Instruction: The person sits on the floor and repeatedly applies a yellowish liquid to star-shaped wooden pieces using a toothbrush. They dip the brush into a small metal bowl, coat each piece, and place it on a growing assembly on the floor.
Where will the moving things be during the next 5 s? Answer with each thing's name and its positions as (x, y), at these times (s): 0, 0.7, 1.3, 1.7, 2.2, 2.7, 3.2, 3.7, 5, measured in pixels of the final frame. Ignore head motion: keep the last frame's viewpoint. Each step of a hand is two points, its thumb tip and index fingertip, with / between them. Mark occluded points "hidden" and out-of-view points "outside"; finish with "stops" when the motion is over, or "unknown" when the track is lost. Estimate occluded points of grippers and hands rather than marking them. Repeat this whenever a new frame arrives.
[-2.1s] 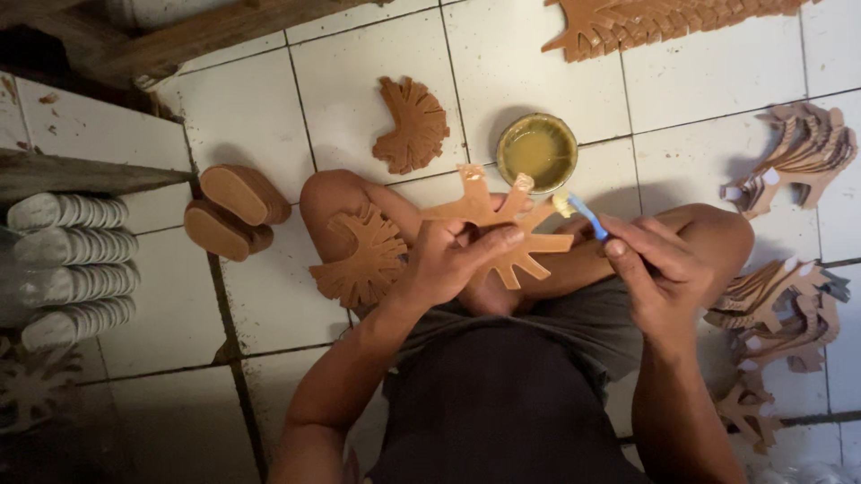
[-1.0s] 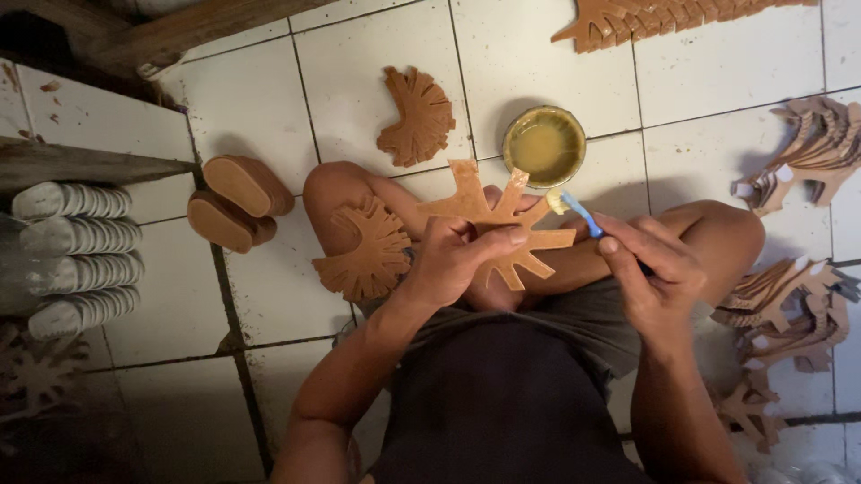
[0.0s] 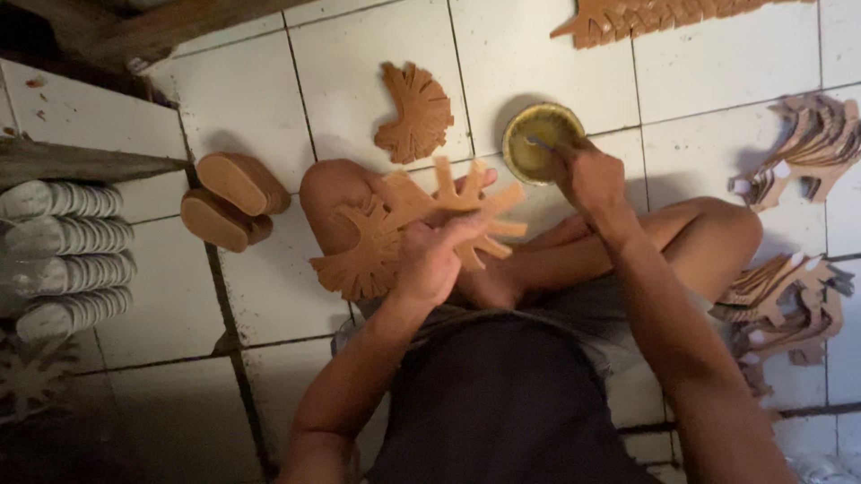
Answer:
blue toothbrush: (545, 145) (637, 192) (616, 195) (700, 153) (615, 187) (715, 159) (605, 184) (634, 192) (604, 198)
tan star-shaped cutout: (451, 215) (502, 197) (497, 200) (484, 191) (497, 181) (490, 177) (491, 162) (492, 163) (503, 164)
left hand: (474, 221)/(478, 186) (533, 213)/(539, 197) (523, 213)/(533, 190) (515, 194)/(523, 165) (529, 182)/(528, 145) (522, 177)/(516, 144) (528, 174)/(530, 165) (533, 177)/(539, 165) (526, 196)/(539, 185)
right hand: (556, 157)/(552, 145) (659, 221)/(662, 200) (629, 220)/(630, 200) (694, 195)/(685, 181) (634, 217)/(637, 195) (687, 200)/(686, 184) (617, 215)/(617, 187) (643, 218)/(646, 196) (626, 225)/(624, 202)

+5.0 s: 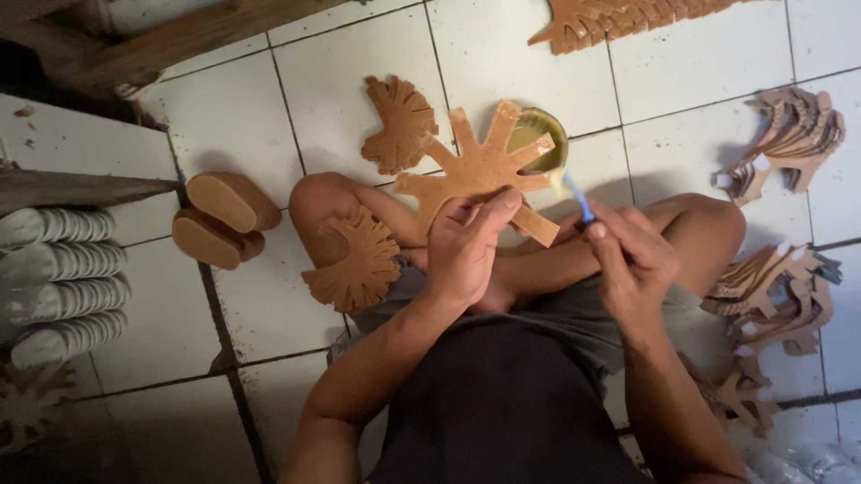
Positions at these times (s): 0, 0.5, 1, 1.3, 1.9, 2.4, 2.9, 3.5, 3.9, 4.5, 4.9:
blue toothbrush: (579, 199) (699, 181) (582, 187) (568, 190) (643, 152) (750, 144) (743, 108) (744, 95) (743, 90) (585, 117) (556, 141)
tan star-shaped cutout: (478, 171) (463, 169) (457, 169) (458, 158) (472, 147) (505, 79) outside outside outside (553, 4) (553, 4)
left hand: (502, 201)/(514, 190) (500, 194)/(511, 183) (498, 186)/(504, 167) (502, 180)/(510, 163) (505, 178)/(507, 167) (509, 94)/(508, 89) outside outside outside (420, 97)/(414, 90) (411, 152)/(403, 142)
right hand: (601, 225)/(598, 202) (678, 204)/(666, 200) (593, 225)/(590, 196) (582, 221)/(580, 197) (655, 186)/(652, 172) (741, 173)/(737, 166) (739, 135)/(731, 137) (743, 115)/(736, 120) (743, 112)/(734, 120) (604, 135)/(601, 123) (566, 154)/(566, 152)

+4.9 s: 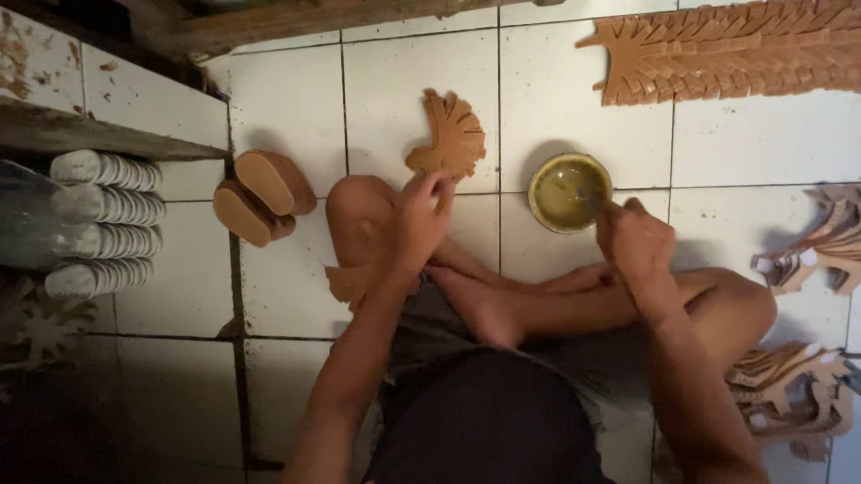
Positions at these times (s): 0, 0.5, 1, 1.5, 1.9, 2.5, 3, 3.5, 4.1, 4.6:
blue toothbrush: (596, 200) outside (657, 274) (624, 292) (642, 252) (636, 286) (726, 277) (652, 299) (649, 307) (655, 293)
tan star-shaped cutout: (453, 137) (457, 137) (524, 274) (528, 323) (537, 331) (551, 318) (549, 303) (545, 307) (538, 294) (539, 298)
left hand: (450, 185)/(445, 173) (467, 140)/(443, 127) (520, 256)/(533, 229) (534, 300)/(562, 259) (546, 307)/(575, 273) (548, 306)/(572, 272) (545, 310)/(564, 278) (548, 307)/(573, 271) (544, 293)/(563, 261) (540, 293)/(571, 267)
right hand: (603, 215)/(603, 213) outside (670, 307)/(675, 281) (639, 314)/(643, 290) (670, 302)/(675, 279) (659, 318)/(665, 294) (723, 309)/(724, 291) (667, 327)/(669, 310) stops

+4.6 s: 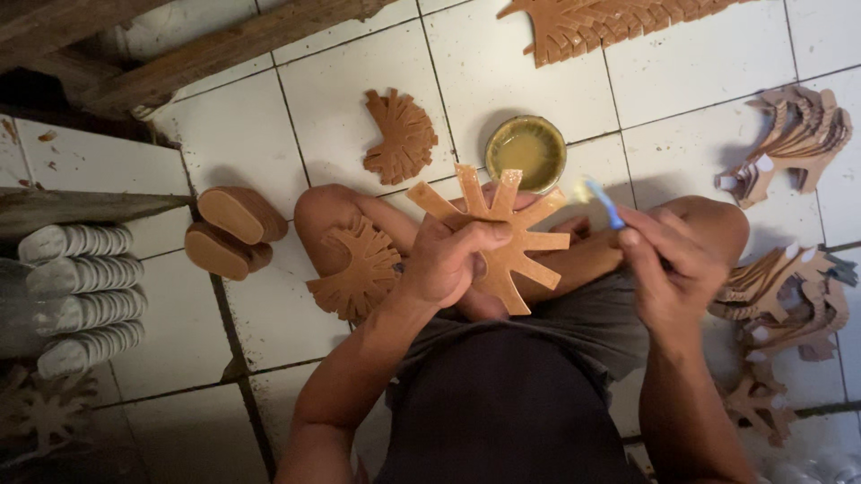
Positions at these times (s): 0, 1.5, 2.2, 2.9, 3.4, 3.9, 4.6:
blue toothbrush: (605, 204) (533, 168) (603, 195) (619, 211) (586, 199) (670, 146) (726, 109)
tan star-shaped cutout: (495, 234) (446, 211) (478, 176) (470, 168) (468, 167) (456, 162) (526, 36)
left hand: (498, 232)/(522, 200) (461, 229)/(467, 206) (511, 190)/(511, 174) (505, 199)/(490, 151) (505, 189)/(489, 133) (484, 174)/(492, 166) (525, 18)/(527, 26)
right hand: (627, 233)/(623, 216) (529, 176)/(535, 172) (617, 222)/(618, 203) (638, 233)/(634, 216) (608, 231)/(604, 209) (675, 184)/(665, 172) (725, 139)/(722, 137)

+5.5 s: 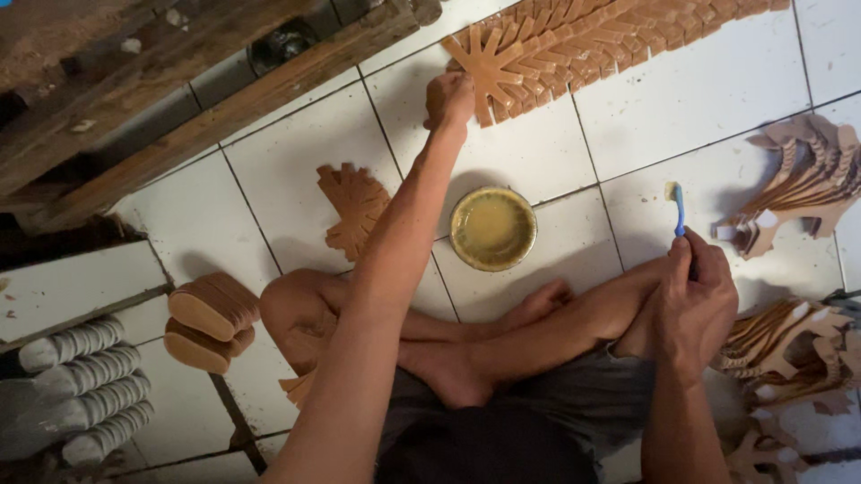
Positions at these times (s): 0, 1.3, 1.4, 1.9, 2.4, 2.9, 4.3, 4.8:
blue toothbrush: (679, 211) (498, 249) (500, 256) (519, 290) (551, 349) (438, 454) (486, 444) (555, 417)
tan star-shaped cutout: hidden hidden hidden hidden (301, 419) outside outside outside
left hand: (475, 64)/(476, 74) (341, 239)/(315, 228) (329, 239)/(311, 228) (317, 246)/(306, 233) (317, 429)/(285, 420) outside/(360, 476) outside/(417, 459) outside/(400, 458)
right hand: (680, 242)/(684, 234) (508, 262)/(509, 253) (522, 275)/(523, 266) (843, 380)/(809, 368) (564, 382)/(555, 360) (463, 475)/(450, 458) (520, 468)/(510, 452) (568, 449)/(559, 433)

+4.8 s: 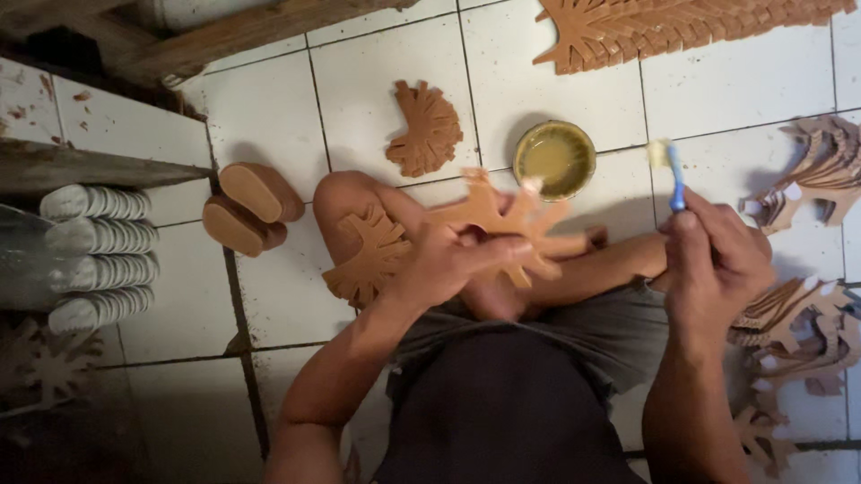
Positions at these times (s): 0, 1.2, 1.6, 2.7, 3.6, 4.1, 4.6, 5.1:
blue toothbrush: (675, 177) (607, 220) (621, 217) (589, 202) (620, 196) (605, 197) (626, 202) (555, 167)
tan star-shaped cutout: (506, 231) (490, 215) (485, 211) (481, 194) (470, 181) (472, 176) (475, 180) (445, 181)
left hand: (515, 244)/(523, 205) (523, 218)/(514, 193) (521, 215)/(507, 189) (520, 193)/(524, 164) (504, 194)/(512, 179) (508, 182)/(518, 172) (510, 189)/(518, 174) (474, 196)/(480, 181)
right hand: (678, 214)/(678, 190) (631, 246)/(630, 220) (630, 244)/(632, 223) (604, 228)/(604, 204) (625, 224)/(618, 198) (616, 227)/(619, 203) (617, 238)/(595, 217) (570, 176)/(570, 164)

